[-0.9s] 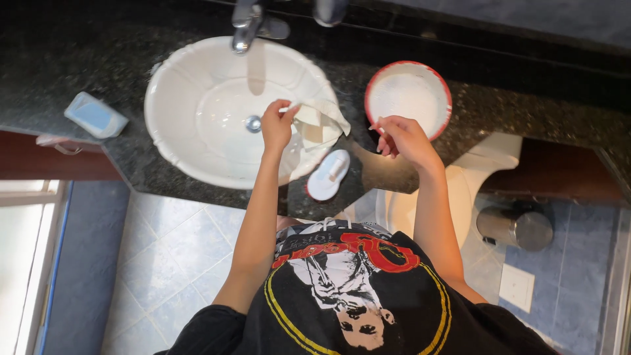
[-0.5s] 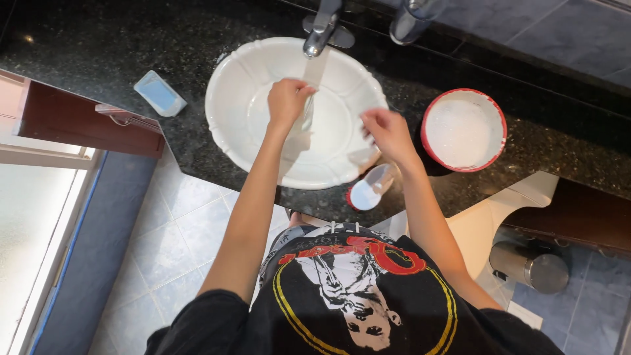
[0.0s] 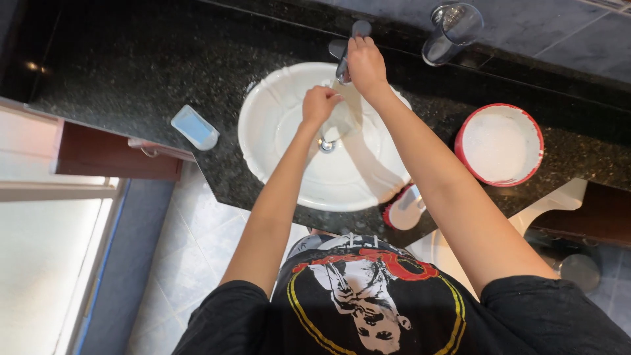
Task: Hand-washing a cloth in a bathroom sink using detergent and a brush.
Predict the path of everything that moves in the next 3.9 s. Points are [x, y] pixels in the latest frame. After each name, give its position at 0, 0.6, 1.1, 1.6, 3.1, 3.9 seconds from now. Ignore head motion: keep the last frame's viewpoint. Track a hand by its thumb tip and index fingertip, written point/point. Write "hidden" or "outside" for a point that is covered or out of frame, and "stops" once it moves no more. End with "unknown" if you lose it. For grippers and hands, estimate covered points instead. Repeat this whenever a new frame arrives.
white cloth: [337, 120] [335, 110] [335, 108] [335, 100] [331, 109] [336, 95]
chrome faucet lever: [359, 35] [358, 25] [360, 22] [360, 27] stops
left hand: [339, 98]/[337, 98] [333, 80]/[340, 79] [333, 73]/[336, 73] [334, 66]/[336, 66] [318, 96]/[307, 94] [331, 71]/[327, 77]
right hand: [350, 63]/[353, 43] [360, 43]/[358, 35] [356, 43]/[355, 27] [337, 108]/[346, 96] [347, 83]/[353, 84] [348, 84]/[348, 79]

